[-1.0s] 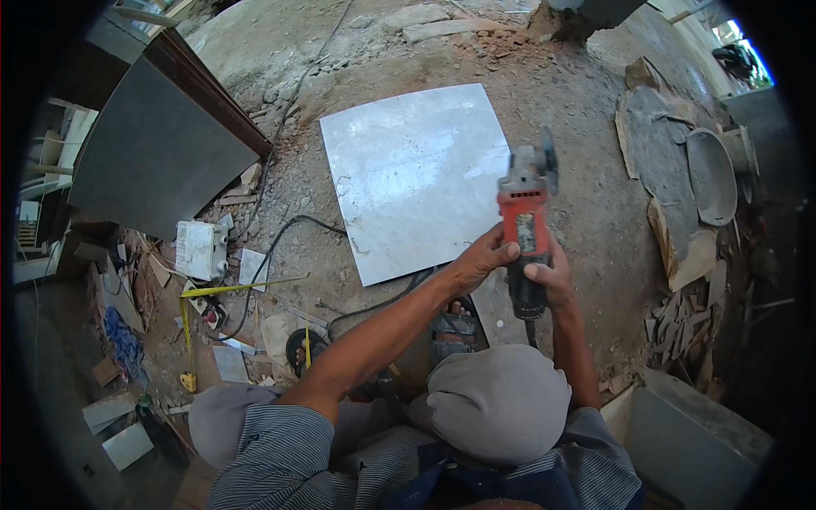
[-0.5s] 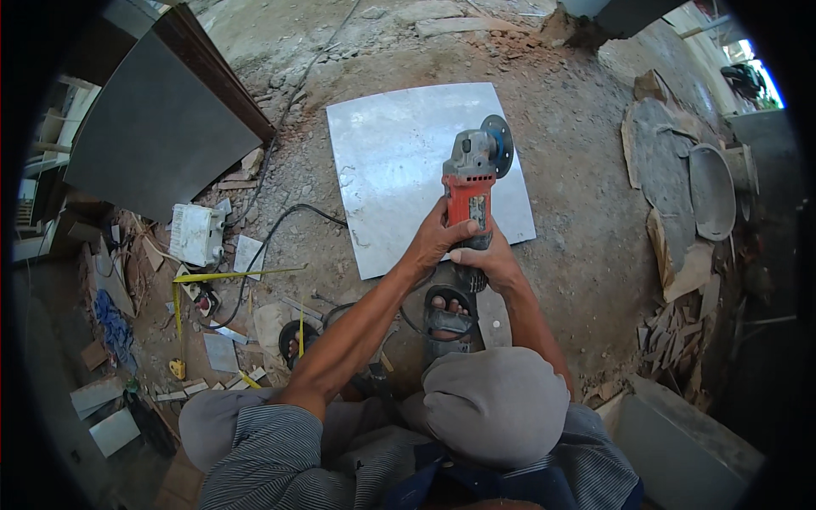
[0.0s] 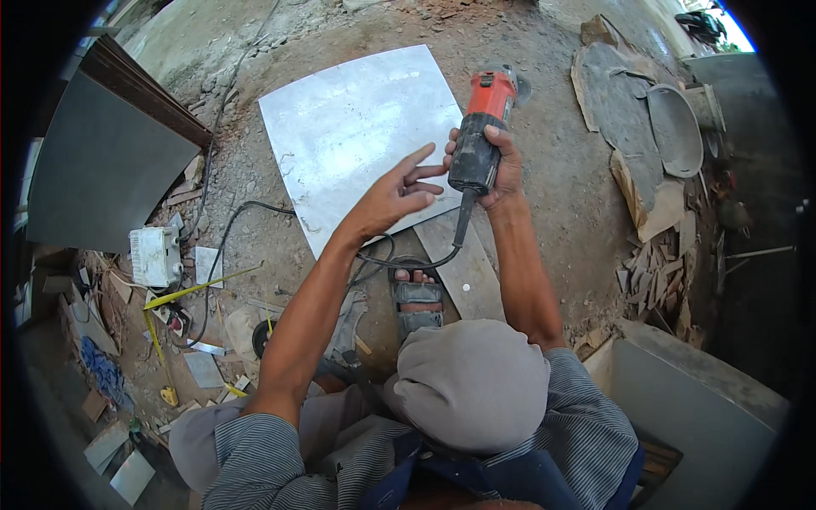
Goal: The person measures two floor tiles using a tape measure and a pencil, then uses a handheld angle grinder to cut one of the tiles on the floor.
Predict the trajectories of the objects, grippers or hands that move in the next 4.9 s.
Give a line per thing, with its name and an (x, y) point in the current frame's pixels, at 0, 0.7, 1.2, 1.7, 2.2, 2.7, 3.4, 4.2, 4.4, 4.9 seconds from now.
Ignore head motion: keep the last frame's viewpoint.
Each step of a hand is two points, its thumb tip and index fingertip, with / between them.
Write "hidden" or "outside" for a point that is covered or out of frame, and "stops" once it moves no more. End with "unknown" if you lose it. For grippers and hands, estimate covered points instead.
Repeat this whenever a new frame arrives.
red and black angle grinder: (485, 125) (459, 159) (439, 169) (430, 167) (430, 167) (407, 158) (332, 103) stops
left hand: (436, 195)/(430, 146) (429, 135)/(456, 146) (408, 149)/(446, 159) (400, 142)/(441, 150) (404, 134)/(443, 143) (373, 122)/(413, 126) (304, 195)/(282, 182) (306, 197)/(283, 177) unknown
right hand: (491, 132)/(462, 128) (454, 200)/(442, 177) (428, 219)/(421, 189) (426, 216)/(420, 190) (432, 202)/(414, 193) (401, 193)/(399, 179) (324, 131)/(338, 116) (322, 125)/(332, 111) (322, 124)/(332, 113) (321, 123)/(328, 116)

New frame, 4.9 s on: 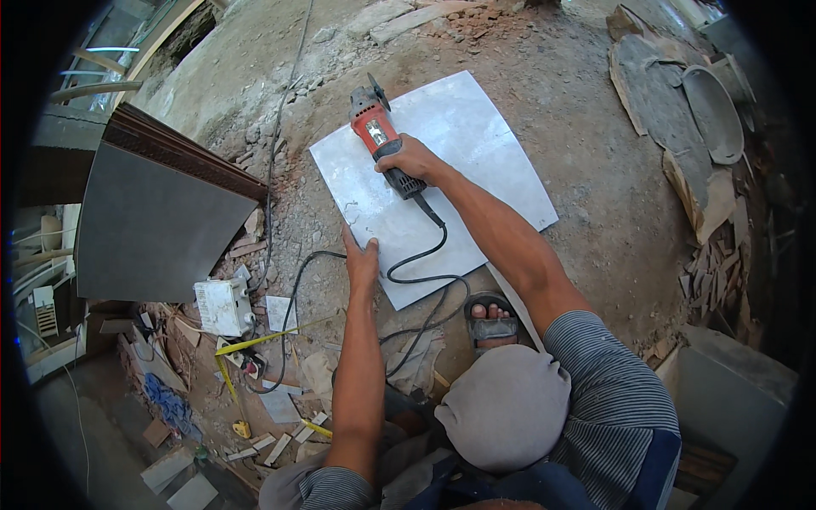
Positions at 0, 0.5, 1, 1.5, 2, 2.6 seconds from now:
red and black angle grinder: (384, 142) (383, 141) (387, 145) (390, 153) (395, 162) (401, 172)
right hand: (379, 169)/(385, 159) (380, 169)/(385, 160) (384, 173)/(390, 157) (388, 182)/(394, 165) (394, 191)/(401, 170) (400, 204)/(408, 182)

